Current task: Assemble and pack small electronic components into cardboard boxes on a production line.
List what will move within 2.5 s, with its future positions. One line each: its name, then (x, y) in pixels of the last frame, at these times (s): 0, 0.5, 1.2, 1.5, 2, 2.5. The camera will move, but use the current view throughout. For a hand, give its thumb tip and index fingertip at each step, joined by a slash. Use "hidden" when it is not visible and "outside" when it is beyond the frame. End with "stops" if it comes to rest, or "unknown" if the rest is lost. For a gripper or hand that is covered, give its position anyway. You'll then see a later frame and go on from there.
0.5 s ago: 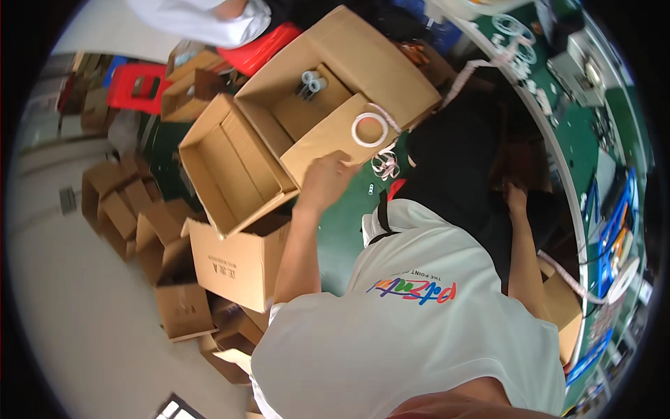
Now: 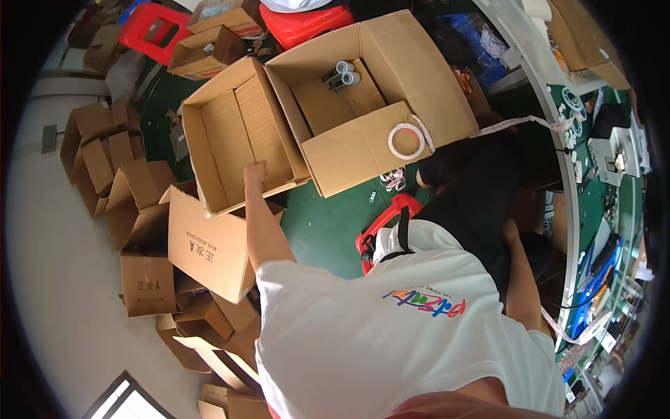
flat cardboard divider sheets: (241, 138) (241, 146) (252, 136) (250, 137) (164, 227) (206, 236)
left hand: (260, 159)/(263, 165) (240, 179)/(228, 196) (268, 169)/(252, 178) (259, 167)/(253, 176) (193, 243)/(199, 245) (219, 215)/(218, 214)

